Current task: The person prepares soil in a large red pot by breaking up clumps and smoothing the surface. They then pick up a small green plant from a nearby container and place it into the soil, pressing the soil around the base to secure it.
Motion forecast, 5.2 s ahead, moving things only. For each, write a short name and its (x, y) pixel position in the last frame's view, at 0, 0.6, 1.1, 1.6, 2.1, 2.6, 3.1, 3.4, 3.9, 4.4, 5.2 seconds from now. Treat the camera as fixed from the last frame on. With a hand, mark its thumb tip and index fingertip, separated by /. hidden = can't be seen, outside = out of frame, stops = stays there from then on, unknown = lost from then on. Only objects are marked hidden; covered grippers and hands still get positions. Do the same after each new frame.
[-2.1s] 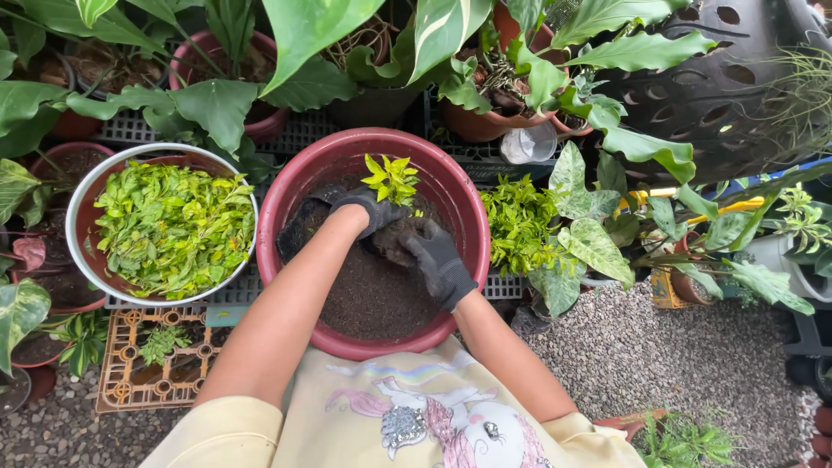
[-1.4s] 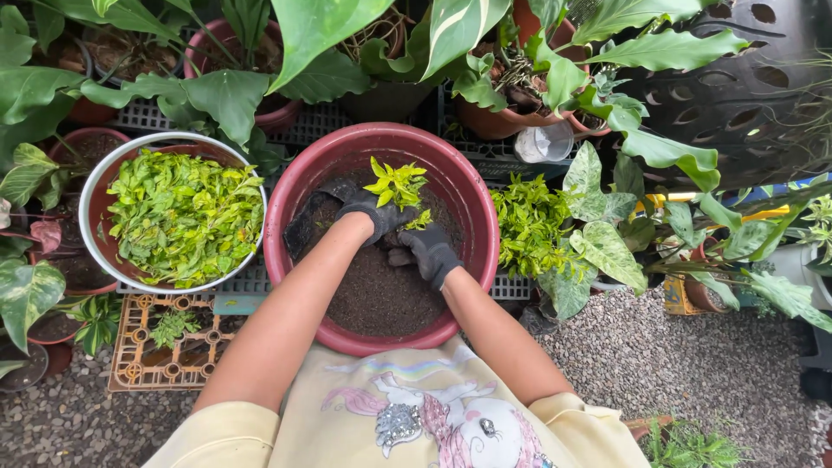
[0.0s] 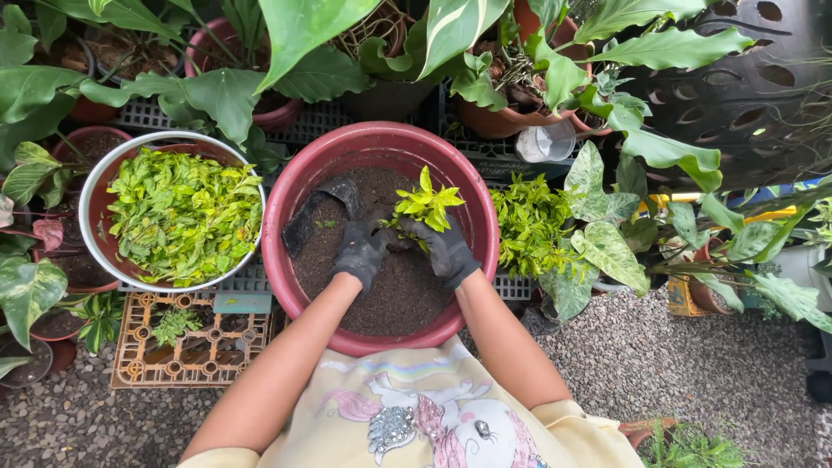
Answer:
small green plant in black nursery bag: (421, 213) (409, 219) (400, 221) (387, 218) (373, 209) (370, 210) (371, 208) (371, 205) (370, 208) (379, 216) (385, 219)
left hand: (388, 234)/(380, 217) (386, 231)/(390, 213) (382, 234)/(385, 221) (418, 243)/(403, 221) (396, 223)/(378, 218) (397, 221)/(380, 223) (395, 222)/(380, 220) (395, 222)/(382, 224) (394, 221)/(384, 219) (398, 231)/(388, 229) (400, 233)/(392, 225)
right hand: (409, 223)/(404, 205) (401, 233)/(397, 219) (432, 239)/(423, 198) (422, 253)/(408, 233) (400, 307)/(396, 279) (409, 229)/(418, 223) (421, 220)/(427, 208) (393, 307)/(383, 270) (414, 226)/(416, 215) (410, 234)/(405, 223) (402, 236)/(403, 222)

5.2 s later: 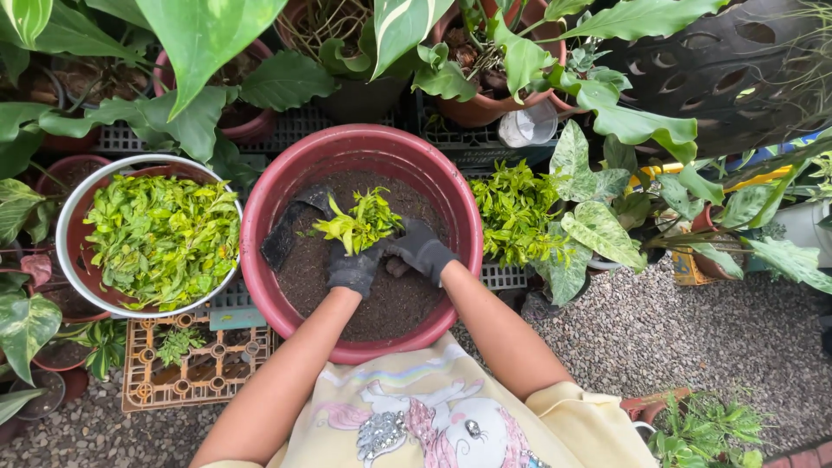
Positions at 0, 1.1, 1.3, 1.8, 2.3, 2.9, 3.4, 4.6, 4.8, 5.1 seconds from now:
small green plant in black nursery bag: (364, 226) (379, 217) (377, 208) (348, 194) (339, 193) (341, 197) (357, 200) (375, 205) (382, 212) (399, 229)
left hand: (381, 239)/(373, 230) (392, 243)/(380, 202) (402, 234)/(339, 188) (371, 211)/(354, 207) (362, 210)/(345, 220) (362, 211)/(352, 211) (367, 218)/(358, 225) (368, 240)/(345, 207) (364, 236)/(348, 198) (393, 243)/(356, 188)
right hand: (380, 242)/(381, 227) (388, 259)/(376, 247) (384, 263)/(371, 253) (392, 305)/(395, 267) (386, 266)/(381, 258) (380, 232)/(380, 213) (376, 226)/(373, 213) (393, 232)/(384, 213) (396, 241)/(398, 218) (399, 251)/(400, 232)

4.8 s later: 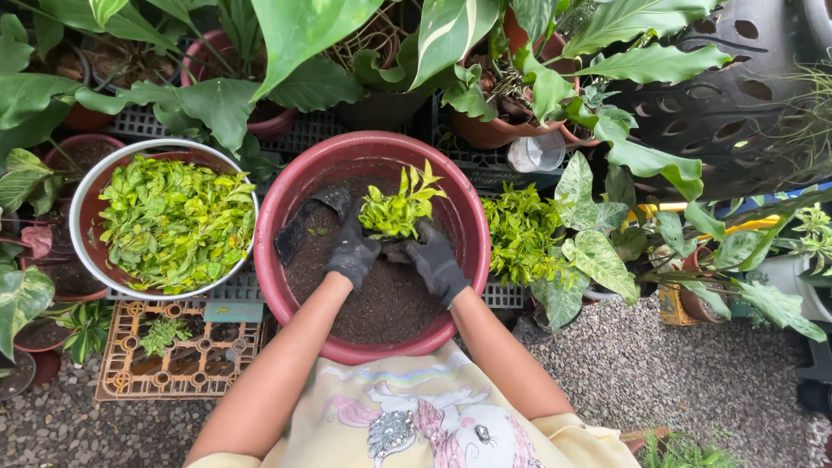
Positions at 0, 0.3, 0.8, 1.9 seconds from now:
small green plant in black nursery bag: (397, 214) (413, 233) (382, 226) (380, 189)
left hand: (376, 236)/(364, 197) (406, 245)/(375, 188) (385, 231)/(383, 220) (394, 208)/(386, 199)
right hand: (408, 244)/(411, 222) (410, 254)/(412, 235) (407, 257)/(396, 245) (411, 229)/(412, 215)

